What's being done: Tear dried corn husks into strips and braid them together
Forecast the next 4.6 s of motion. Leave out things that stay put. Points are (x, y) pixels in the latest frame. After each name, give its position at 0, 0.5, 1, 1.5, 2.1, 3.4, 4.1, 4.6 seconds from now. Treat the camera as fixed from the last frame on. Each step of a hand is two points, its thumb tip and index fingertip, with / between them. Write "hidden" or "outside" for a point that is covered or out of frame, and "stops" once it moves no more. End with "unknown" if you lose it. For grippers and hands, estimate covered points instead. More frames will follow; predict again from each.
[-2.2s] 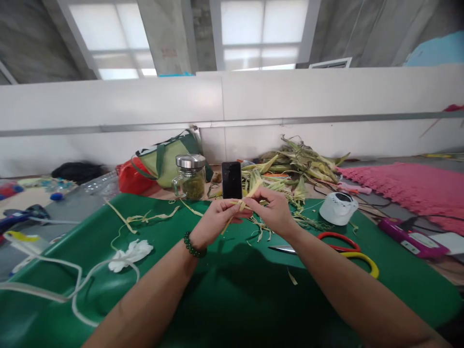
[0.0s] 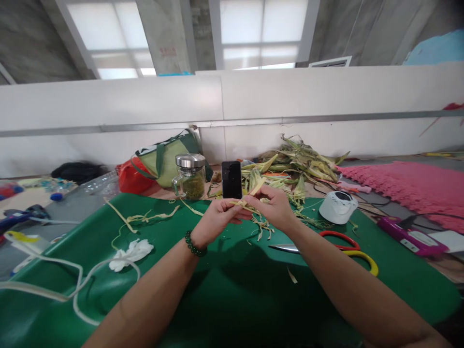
right hand: (246, 197)/(250, 203) (243, 200)/(244, 205) (244, 199)/(252, 208) (245, 205)/(251, 218) (250, 202)/(256, 209) (244, 200)/(243, 201) (247, 202)/(247, 211) (245, 207)/(242, 212)

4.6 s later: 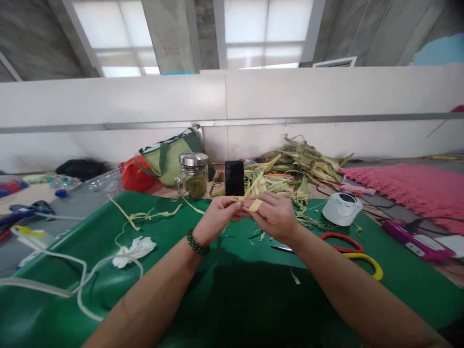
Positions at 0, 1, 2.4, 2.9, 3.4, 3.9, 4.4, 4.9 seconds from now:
left hand: (249, 203)/(252, 202) (250, 202)/(253, 202) (254, 211)/(257, 216) (251, 213)/(253, 218) (250, 214)/(255, 218) (252, 208)/(255, 212) (256, 218)/(258, 213) (248, 200)/(255, 204)
right hand: (249, 207)/(246, 212) (243, 207)/(243, 210) (255, 213)/(248, 214) (249, 209)/(253, 219) (248, 207)/(238, 209) (247, 205)/(243, 207) (247, 205)/(247, 210) (247, 203)/(252, 206)

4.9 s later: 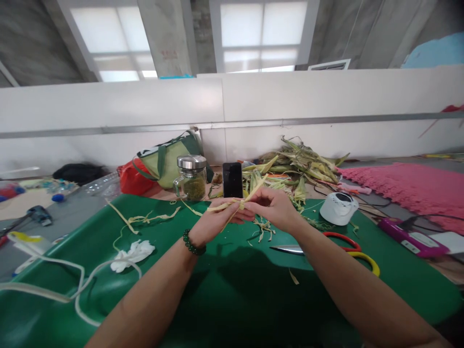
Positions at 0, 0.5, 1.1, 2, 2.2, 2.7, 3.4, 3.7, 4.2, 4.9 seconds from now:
braided corn husk strips: (241, 204) (243, 203) (238, 201) (238, 203) (240, 204) (241, 206) (239, 205) (240, 211) (248, 210) (248, 215)
left hand: (246, 202)/(252, 205) (245, 203)/(245, 199) (241, 201)/(234, 200) (241, 205)/(235, 205) (239, 207)/(236, 206) (239, 210)/(240, 207) (239, 207)/(237, 207) (242, 212)/(242, 212) (250, 219)/(256, 222) (259, 213)/(261, 218)
right hand: (245, 204)/(249, 208) (245, 210)/(255, 209) (247, 214)/(237, 220) (241, 205)/(242, 211) (242, 208)/(245, 216) (242, 213)/(247, 218) (239, 204)/(245, 206) (241, 207)/(242, 210) (252, 199)/(253, 207) (249, 200)/(247, 205)

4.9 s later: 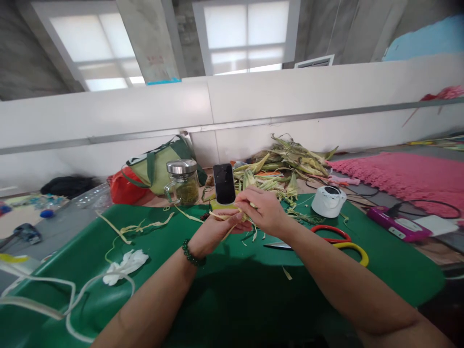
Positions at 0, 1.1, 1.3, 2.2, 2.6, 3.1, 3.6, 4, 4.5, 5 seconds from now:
braided corn husk strips: (238, 217) (230, 203) (233, 205) (234, 209) (233, 210) (233, 204) (232, 203) (230, 206) (232, 206) (228, 203)
left hand: (247, 214)/(252, 218) (230, 199)/(233, 200) (234, 205)/(233, 210) (226, 204)/(228, 210) (220, 200)/(221, 208) (236, 204)/(239, 198) (233, 203)/(237, 197) (230, 199)/(232, 196) (236, 202)/(241, 200) (231, 203)/(229, 199)
right hand: (237, 201)/(236, 207) (228, 209)/(234, 198) (228, 210)/(233, 205) (231, 213)/(237, 214) (232, 213)/(235, 211) (233, 197)/(233, 203) (229, 213)/(238, 203) (235, 209)/(237, 201) (234, 206)/(237, 206) (230, 206)/(235, 209)

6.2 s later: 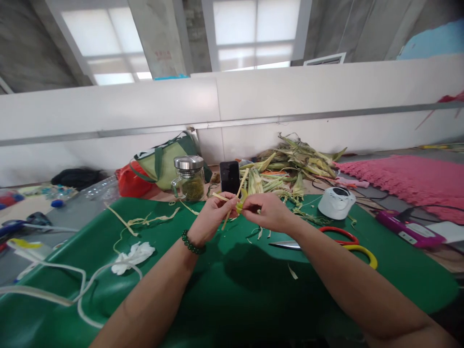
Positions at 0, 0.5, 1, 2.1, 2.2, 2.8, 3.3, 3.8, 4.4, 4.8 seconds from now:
braided corn husk strips: (236, 202) (240, 207) (245, 205) (248, 218) (248, 217) (245, 212) (242, 206) (237, 204) (239, 201) (241, 203)
left hand: (241, 197)/(239, 202) (253, 213)/(252, 210) (249, 209)/(251, 209) (252, 218)/(255, 228) (254, 218)/(255, 230) (249, 213)/(252, 216) (252, 211)/(253, 216) (240, 199)/(242, 200) (245, 204)/(250, 202) (247, 208)/(252, 210)
right hand: (244, 212)/(245, 215) (242, 202)/(250, 211) (244, 194)/(252, 204) (238, 208)/(245, 214) (239, 207)/(246, 214) (245, 198)/(243, 198) (242, 203)/(247, 211) (241, 206)/(242, 206) (246, 201)/(241, 202) (248, 202)/(247, 206)

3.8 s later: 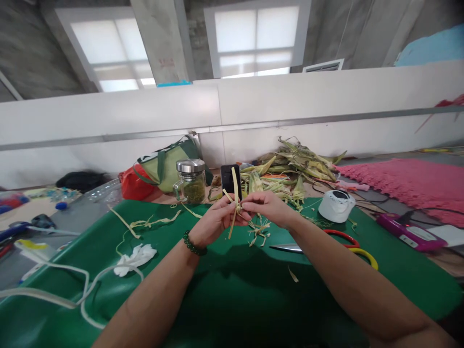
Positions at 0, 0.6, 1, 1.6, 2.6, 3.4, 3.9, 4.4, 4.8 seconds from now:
left hand: (241, 201)/(243, 203) (246, 207)/(251, 205) (248, 211)/(252, 212) (244, 209)/(250, 213) (242, 213)/(246, 218) (243, 222)/(245, 232) (239, 217)/(244, 223) (240, 218)/(246, 220) (242, 209)/(241, 211)
right hand: (241, 208)/(243, 209) (246, 204)/(241, 205) (248, 205)/(248, 208) (247, 204)/(245, 205) (275, 175)/(274, 170) (248, 214)/(251, 219) (249, 212)/(246, 215) (248, 215)/(245, 218) (246, 207)/(245, 208)

